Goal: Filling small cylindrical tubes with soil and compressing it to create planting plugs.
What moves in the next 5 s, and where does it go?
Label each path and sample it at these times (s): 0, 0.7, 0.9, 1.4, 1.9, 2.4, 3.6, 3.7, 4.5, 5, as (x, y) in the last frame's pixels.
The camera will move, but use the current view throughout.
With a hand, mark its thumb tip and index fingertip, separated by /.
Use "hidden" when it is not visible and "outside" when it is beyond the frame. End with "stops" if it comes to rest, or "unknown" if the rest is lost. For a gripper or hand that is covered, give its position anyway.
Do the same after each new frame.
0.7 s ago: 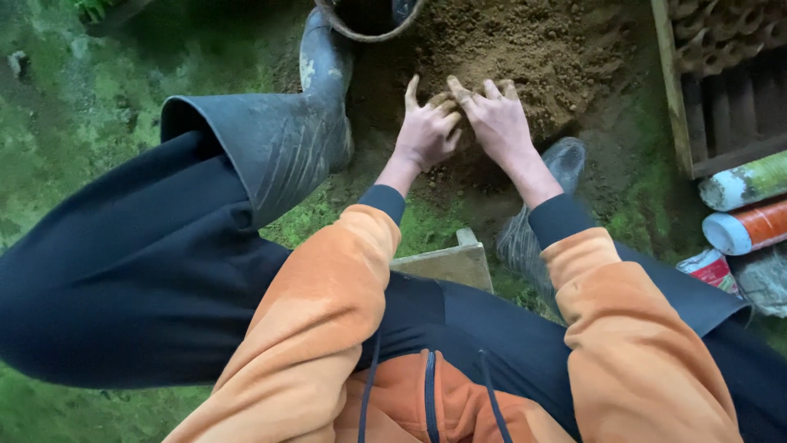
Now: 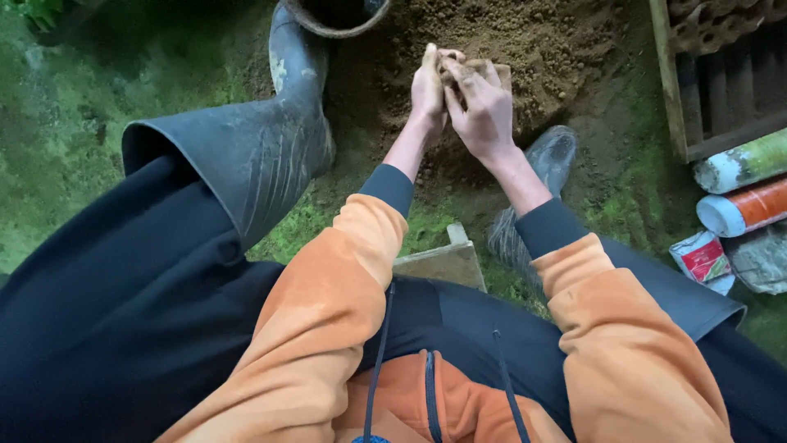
small soil-filled cylindrical tube: (448, 69) (414, 56) (396, 56) (436, 64) (421, 40) (406, 41) (452, 50) (458, 48) (456, 43) (451, 36)
left hand: (430, 43)/(457, 56) (403, 37)/(425, 42) (384, 36)/(404, 49) (428, 40)/(442, 57) (412, 13)/(434, 24) (394, 12)/(421, 25) (451, 23)/(452, 41) (453, 22)/(457, 42) (451, 18)/(470, 26) (439, 6)/(464, 25)
right hand: (446, 79)/(446, 56) (458, 74)/(454, 41) (450, 116)/(453, 64) (452, 67)/(452, 49) (434, 121)/(427, 115) (400, 148)/(380, 119) (451, 63)/(461, 25) (458, 57)/(463, 35) (455, 53)/(463, 44) (449, 56)/(451, 32)

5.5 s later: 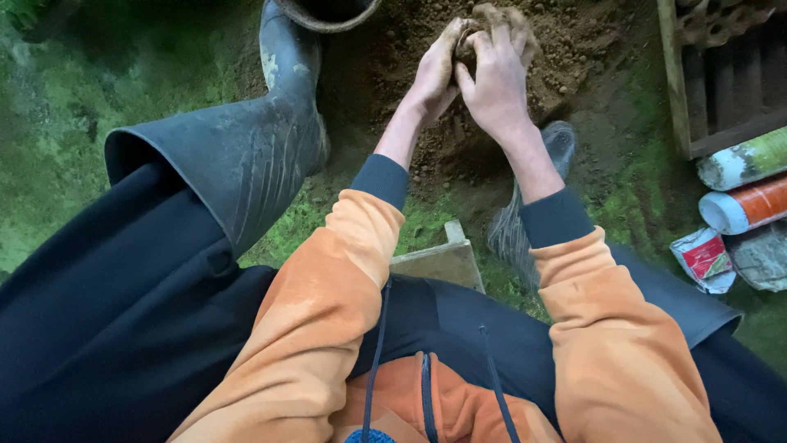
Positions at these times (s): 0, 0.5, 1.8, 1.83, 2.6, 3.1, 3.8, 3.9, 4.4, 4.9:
small soil-filled cylindrical tube: (465, 47) (458, 45) (446, 55) (447, 54) (448, 47) (444, 47) (442, 46) (443, 40) (436, 47) (435, 54)
left hand: (458, 22)/(481, 20) (444, 17)/(472, 24) (441, 33)/(455, 38) (441, 33)/(456, 38) (441, 19)/(457, 27) (444, 27)/(459, 32) (415, 14)/(459, 29) (416, 13)/(458, 30) (431, 17)/(449, 29) (423, 23)/(446, 32)
right hand: (458, 63)/(468, 48) (451, 61)/(466, 38) (441, 69)/(451, 36) (440, 69)/(458, 33) (448, 60)/(461, 21) (428, 42)/(431, 36) (562, 28)/outside (550, 12)/(551, 1) (464, 49)/(438, 21) (452, 57)/(429, 35)

